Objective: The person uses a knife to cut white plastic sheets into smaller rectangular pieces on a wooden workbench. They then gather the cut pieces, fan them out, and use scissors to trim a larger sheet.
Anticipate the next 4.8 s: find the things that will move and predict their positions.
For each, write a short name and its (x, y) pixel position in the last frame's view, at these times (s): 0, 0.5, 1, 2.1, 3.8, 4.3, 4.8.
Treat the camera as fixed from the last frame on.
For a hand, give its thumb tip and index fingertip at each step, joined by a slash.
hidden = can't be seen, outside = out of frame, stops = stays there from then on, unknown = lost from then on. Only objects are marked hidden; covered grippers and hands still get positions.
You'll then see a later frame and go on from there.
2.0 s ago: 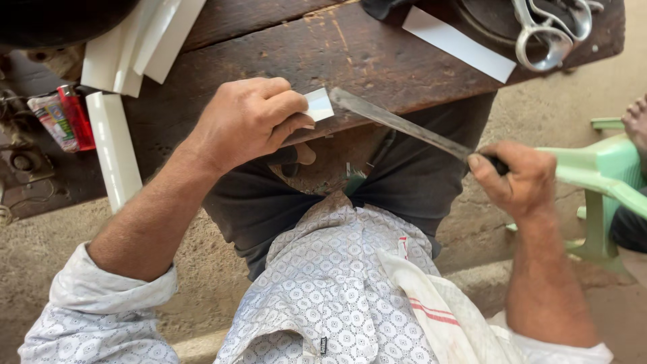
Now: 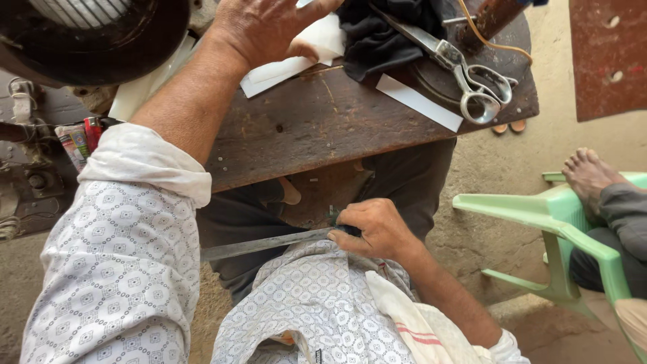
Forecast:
long knife with black handle: (278, 242) (340, 205) (408, 170) (394, 178) (293, 241) (403, 167) (395, 186)
folded white plastic sheet: hidden (197, 54) (269, 132) (300, 161) (276, 158) (288, 163) (291, 158)
right hand: (335, 235)/(345, 226) (388, 216)/(389, 214) (451, 198)/(452, 199) (433, 188)/(452, 189) (353, 237)/(366, 233) (454, 197)/(462, 202) (442, 202)/(459, 203)

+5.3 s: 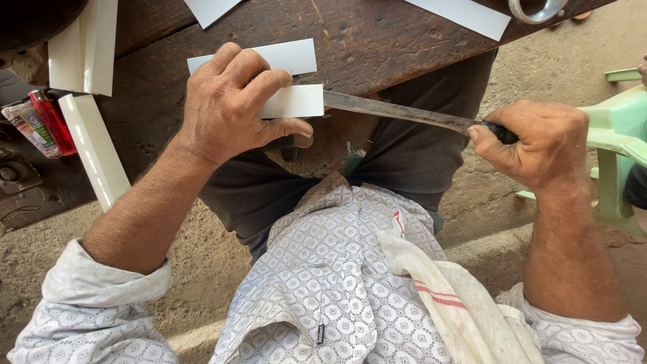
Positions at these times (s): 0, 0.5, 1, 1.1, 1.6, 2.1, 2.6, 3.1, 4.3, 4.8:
long knife with black handle: (414, 115) (424, 98) (422, 105) (424, 105) (352, 129) (288, 199) (323, 166) (407, 117) (394, 104) (204, 283)
folded white plastic sheet: (281, 101) (299, 88) (300, 104) (301, 105) (306, 106) (290, 84) outside (262, 78) (297, 95) (298, 94)
left hand: (306, 138)/(285, 80) (314, 119)/(333, 98) (311, 108)/(327, 92) (310, 108)/(326, 91) (310, 107)/(329, 91) (305, 112)/(320, 45) (243, 8)/(227, 2) (275, 83)/(278, 71) (299, 102)/(312, 83) (306, 99)/(314, 80)
right hand: (471, 133)/(493, 131) (479, 114)/(509, 107) (478, 114)/(503, 107) (480, 118)/(507, 109) (388, 150)/(415, 139) (340, 184)/(360, 168) (384, 169)/(397, 164) (471, 145)/(476, 144) (434, 128)/(462, 113) (254, 237)/(271, 216)

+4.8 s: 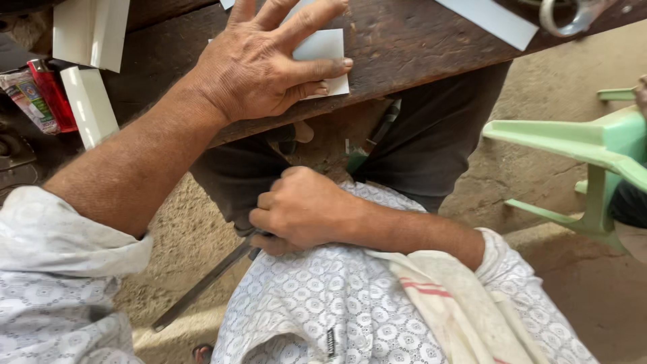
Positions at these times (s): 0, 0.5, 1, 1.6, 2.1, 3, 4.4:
long knife with black handle: (212, 276) (335, 171) (308, 170) (332, 146) (387, 136) (426, 96) (335, 186)
folded white plastic sheet: (315, 87) (291, 76) outside outside hidden hidden hidden
white plastic strip: (298, 10) (298, 10) outside outside outside hidden hidden
folded white plastic sheet: (111, 35) (111, 35) (111, 35) outside (255, 79) (309, 82) (294, 113)
left hand: (323, 93)/(333, 74) (292, 113)/outside outside outside (241, 83)/(254, 56) (307, 97)/(321, 65) (307, 136)/(317, 87)
right hand: (264, 231)/(283, 210) (388, 182)/(398, 176) (364, 174)/(372, 166) (386, 159)/(391, 153) (445, 158)/(447, 151) (487, 115)/(508, 109) (388, 189)/(402, 183)

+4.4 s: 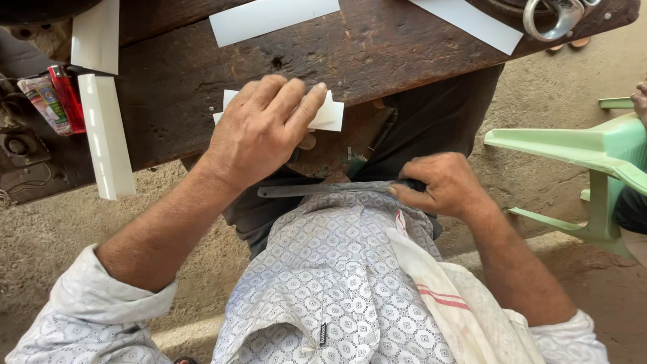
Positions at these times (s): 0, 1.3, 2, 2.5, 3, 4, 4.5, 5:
long knife with black handle: (339, 188) (428, 113) (384, 118) (257, 235) (369, 134) (422, 118) (423, 120) (436, 114)
folded white plastic sheet: (298, 114) (302, 93) (308, 101) (300, 97) (263, 82) (292, 93) (292, 92) (300, 104)
left hand: (311, 138)/(320, 89) (319, 104)/(334, 80) (317, 106)/(337, 89) (322, 121)/(340, 77) (280, 50)/outside (306, 103)/(311, 53) (305, 102)/(313, 64) (305, 112)/(320, 91)
right hand: (391, 190)/(405, 184) (488, 130)/(511, 126) (422, 142)/(448, 128) (309, 211)/(327, 192) (437, 151)/(440, 151) (483, 142)/(500, 142) (478, 141)/(500, 141) (491, 132)/(516, 118)

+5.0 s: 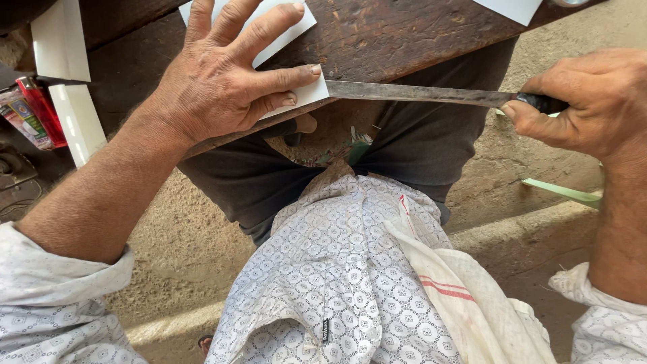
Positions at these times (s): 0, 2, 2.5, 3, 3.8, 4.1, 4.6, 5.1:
long knife with black handle: (440, 95) (289, 187) (280, 194) (282, 189) (299, 182) (303, 185) (303, 173) (352, 118)
flat white plastic strip: (236, 6) (236, 6) (236, 6) (236, 6) outside outside outside outside
folded white plastic sheet: (288, 97) outside outside outside outside outside hidden hidden
left hand: (294, 106)/(309, 82) outside unknown
right hand: (501, 113)/(529, 95) (357, 176)/(365, 167) (345, 181)/(353, 171) (349, 181)/(352, 172) (361, 179)/(368, 171) (360, 182)/(366, 175) (358, 170)/(364, 163) (411, 134)/(413, 129)

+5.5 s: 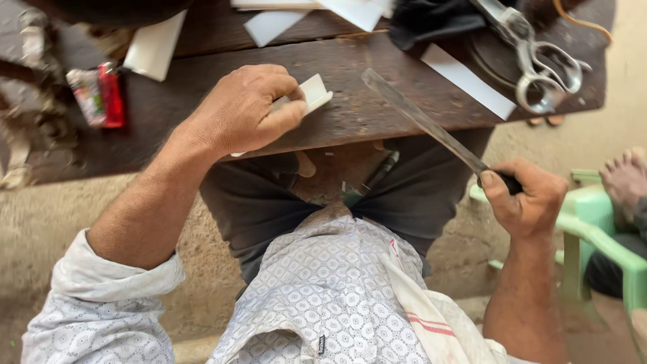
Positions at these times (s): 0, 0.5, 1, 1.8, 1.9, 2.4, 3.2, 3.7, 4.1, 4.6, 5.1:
long knife with black handle: (437, 131) (432, 145) (423, 155) (391, 158) (359, 160) (279, 233) (390, 183) (424, 164) (416, 165) (424, 166) (416, 164)
folded white plastic sheet: (298, 101) (325, 108) (331, 115) (322, 126) (322, 127) (309, 132) (305, 92) (315, 118) (328, 133) (330, 127) (323, 124)
white plastic strip: hidden hidden hidden hidden hidden hidden hidden (304, 88) (290, 87) stops
left hand: (295, 110)/(296, 105) (340, 110)/(329, 100) (336, 141)/(338, 113) (316, 143)/(333, 129) (315, 140)/(334, 128) (312, 166)/(345, 114) (311, 130)/(313, 71) (319, 147)/(321, 99) (325, 164)/(340, 121) (324, 160)/(339, 117) (319, 152)/(333, 132)
right hand: (486, 174)/(492, 174) (485, 177)/(498, 178) (476, 176)/(495, 172) (422, 180)/(446, 171) (390, 180)/(415, 175) (332, 226)/(350, 212) (445, 203)/(448, 203) (475, 193)/(484, 196) (470, 189)/(484, 192) (479, 191)/(495, 192) (472, 185)/(490, 182)

